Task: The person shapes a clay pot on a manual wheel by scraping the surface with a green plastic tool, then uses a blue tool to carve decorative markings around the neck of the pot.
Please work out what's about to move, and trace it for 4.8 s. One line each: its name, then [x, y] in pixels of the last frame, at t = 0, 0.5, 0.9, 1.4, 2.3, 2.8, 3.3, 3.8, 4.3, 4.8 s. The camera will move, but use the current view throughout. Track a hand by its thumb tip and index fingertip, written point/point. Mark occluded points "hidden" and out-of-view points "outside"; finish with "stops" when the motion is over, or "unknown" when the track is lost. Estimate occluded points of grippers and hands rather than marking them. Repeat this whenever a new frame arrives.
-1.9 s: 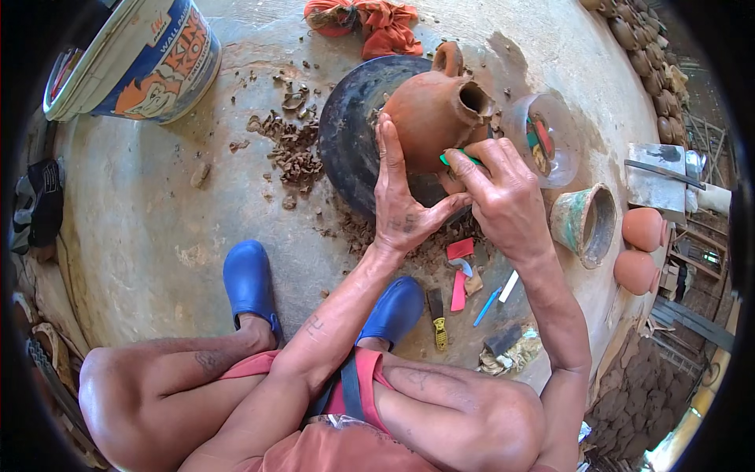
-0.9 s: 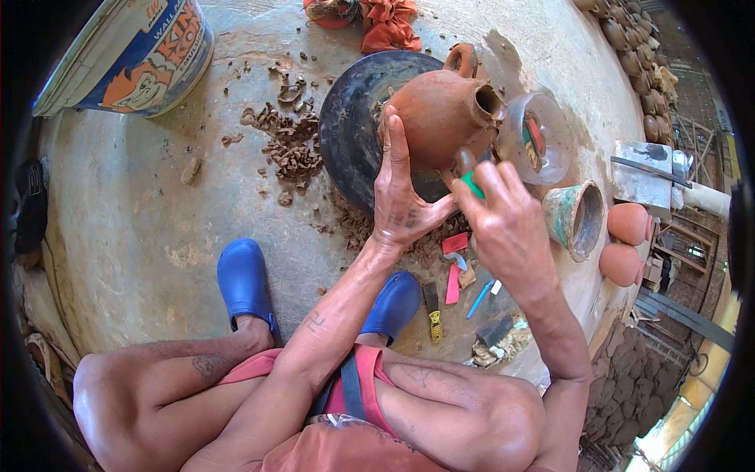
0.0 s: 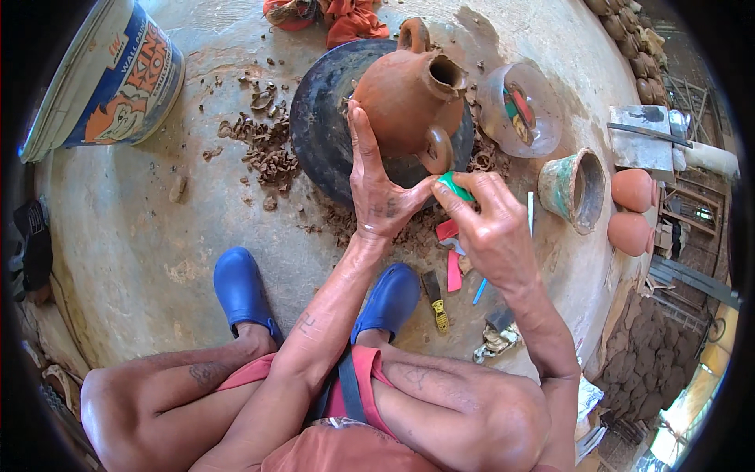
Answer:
green plastic scraper: [454, 186] [452, 177] [423, 200] [409, 169] [434, 166] [411, 177] [430, 177] [470, 177] [409, 166] [456, 175]
two-handled clay pot: [407, 100] [409, 100] [405, 102] [405, 102] [432, 105] [494, 145] [442, 110] [466, 121] [430, 106] [433, 106]
left hand: [450, 180]/[355, 106] [439, 171]/[353, 103] [406, 193]/[399, 155] [376, 196]/[387, 176] [432, 145]/[436, 122] [504, 132]/[517, 98] [413, 167]/[436, 129] [453, 143]/[456, 138] [426, 159]/[449, 133] [451, 156]/[460, 140]
right hand: [457, 207]/[445, 181] [446, 198]/[443, 173] [437, 215]/[432, 197] [431, 166]/[423, 159] [447, 167]/[444, 152] [421, 175]/[419, 164] [436, 172]/[441, 147] [466, 186]/[475, 165] [414, 170]/[409, 158] [468, 182]/[469, 171]

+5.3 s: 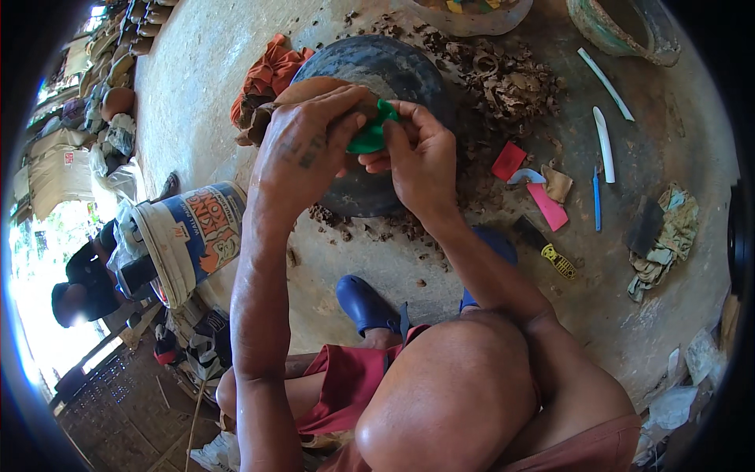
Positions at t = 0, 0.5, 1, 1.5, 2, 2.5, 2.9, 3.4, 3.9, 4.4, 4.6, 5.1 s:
green plastic scraper: [372, 130] [381, 106] [376, 110] [419, 100] [319, 134] [326, 158] [358, 185] [343, 163] [329, 146] [324, 151] [335, 148] [345, 164]
two-handled clay pot: [309, 104] [322, 126] [326, 124] [339, 128] [334, 114] [331, 111] [336, 113] [335, 111] stops
dark round pottery wheel: [368, 124] [362, 129] [367, 126] [354, 138] [354, 125] [359, 129] [368, 126] stops
left hand: [363, 114]/[371, 89] [246, 182]/[216, 182] [331, 162]/[296, 152] [336, 191]/[293, 180] [358, 177]/[341, 165] [383, 163]/[363, 160] [391, 157]/[366, 156] [397, 151]/[367, 160] [400, 152]/[360, 159] [405, 153]/[362, 157] [406, 154]/[361, 158] [398, 151]/[350, 154]
right hand: [386, 120]/[378, 110] [402, 114]/[387, 95] [402, 122]/[380, 106] [430, 92]/[414, 73] [356, 127]/[318, 123] [349, 152]/[322, 145] [382, 185]/[353, 175] [368, 162]/[341, 152] [357, 140]/[321, 138] [354, 147]/[318, 141] [365, 161]/[336, 149] [382, 173]/[333, 150]

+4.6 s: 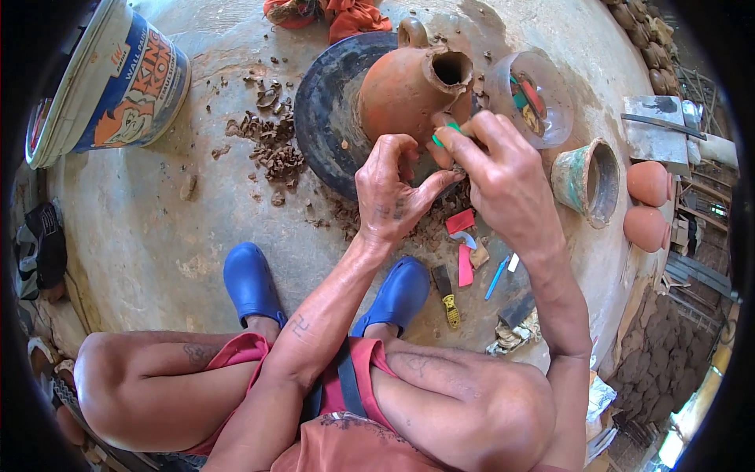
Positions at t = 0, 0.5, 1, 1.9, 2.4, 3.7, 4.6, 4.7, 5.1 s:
green plastic scraper: [446, 133] [456, 155] [451, 158] [414, 160] [399, 153] [482, 189] [432, 159] [434, 164] [478, 184]
two-handled clay pot: [413, 94] [411, 89] [413, 90] [391, 93] [404, 88] [459, 109] [452, 103] [451, 104] [464, 111]
left hand: [450, 174]/[415, 148] [447, 168]/[408, 137] [447, 168]/[404, 134] [413, 227]/[411, 211] [421, 152]/[450, 117] [426, 150]/[457, 119] [418, 158]/[433, 118] [419, 158]/[432, 118] [430, 150]/[453, 130]
right hand: [461, 164]/[451, 136] [475, 184]/[468, 141] [463, 195]/[460, 158] [428, 159]/[422, 157] [409, 149]/[405, 147] [491, 194]/[487, 190] [440, 158]/[433, 143] [442, 163]/[436, 147] [478, 182]/[479, 158]

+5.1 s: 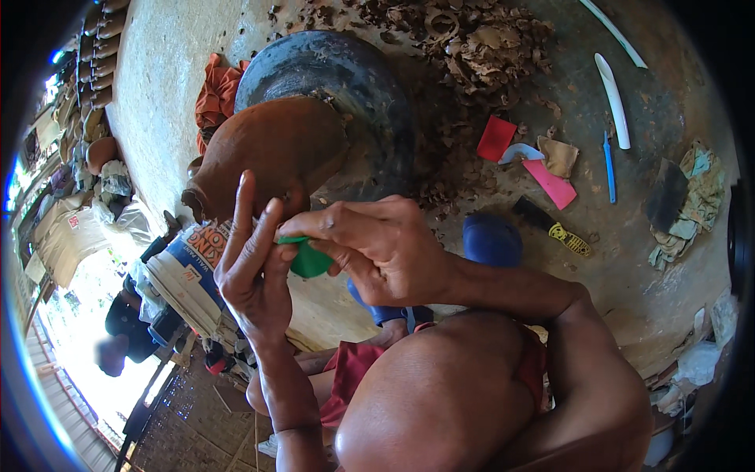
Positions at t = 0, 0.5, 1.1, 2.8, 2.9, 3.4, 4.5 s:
green plastic scraper: [307, 256] [448, 118] [345, 157] [309, 200] [299, 224] [315, 190] [316, 219]
left hand: [288, 228]/[274, 197] [273, 229]/[241, 189] [281, 205]/[263, 171] [286, 201]/[271, 161] [277, 200]/[267, 162] [293, 198]/[272, 159] [289, 213]/[283, 196]
right hand: [318, 238]/[289, 222] [454, 94]/[462, 94] [352, 151]/[348, 138] [318, 193]/[306, 176] [313, 205]/[299, 185] [323, 158]/[311, 149] [327, 199]/[311, 184]

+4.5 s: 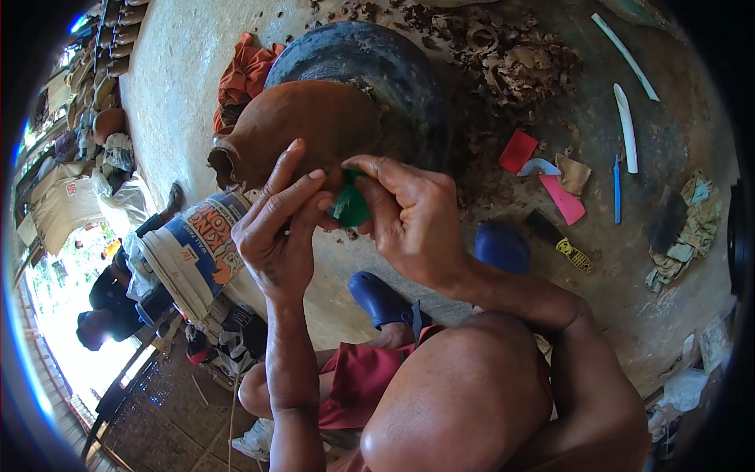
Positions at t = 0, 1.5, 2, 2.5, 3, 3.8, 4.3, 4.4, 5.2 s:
green plastic scraper: [349, 202] [324, 191] [385, 179] [394, 138] [346, 163] [446, 170] [379, 151] [363, 161] [335, 266]
two-handled clay pot: [298, 133] [278, 164] [286, 152] [286, 152] [291, 147] [300, 136] stops
left hand: [320, 194]/[317, 174] [302, 220]/[341, 171] [330, 200]/[381, 155] [428, 181]/[444, 147] [304, 205]/[342, 148] [385, 186]/[397, 153] [360, 235]/[343, 205] [326, 222]/[284, 175] [293, 243]/[306, 224]
right hand: [363, 183]/[349, 166] [371, 208]/[318, 194] [426, 195]/[389, 177] [428, 145]/[385, 141] [385, 191]/[334, 179] [448, 161]/[440, 142] [391, 137]/[382, 123] [373, 150]/[364, 132] [359, 248]/[321, 229]

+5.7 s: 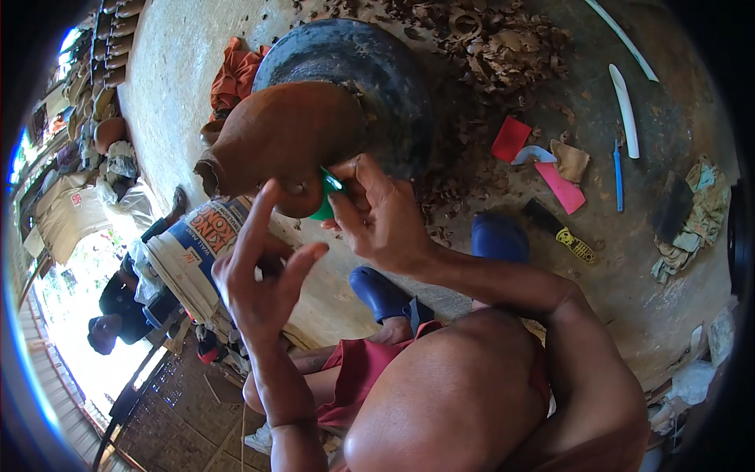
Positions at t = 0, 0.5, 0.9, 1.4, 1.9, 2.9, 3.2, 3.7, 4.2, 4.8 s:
green plastic scraper: [327, 196] [295, 244] [356, 113] [285, 160] [373, 139] [271, 126] [272, 122] [212, 113] [256, 125] [257, 70]
two-handled clay pot: [285, 137] [285, 137] [285, 137] [274, 148] [271, 153] [253, 188] [269, 161] [262, 179] [261, 171] [266, 161]
dark round pottery wheel: [343, 116] [343, 116] [343, 116] [343, 116] [343, 116] [275, 193] [284, 187] stops
left hand: [308, 246]/[280, 198] [285, 223]/[288, 190] [408, 253]/[413, 224] [280, 219]/[345, 144] [314, 195]/[358, 149] [188, 176]/[177, 165] [240, 128]/[228, 106] [190, 123]/[184, 81] [217, 123]/[210, 95] [161, 160]/[156, 144]
right hand: [335, 199]/[334, 182] [316, 255]/[309, 235] [377, 108]/[347, 78] [326, 182]/[293, 169] [390, 138]/[362, 123] [238, 102]/[254, 89] [240, 105]/[255, 93] [177, 95]/[190, 90] [220, 109]/[232, 91] [228, 51]/[238, 51]

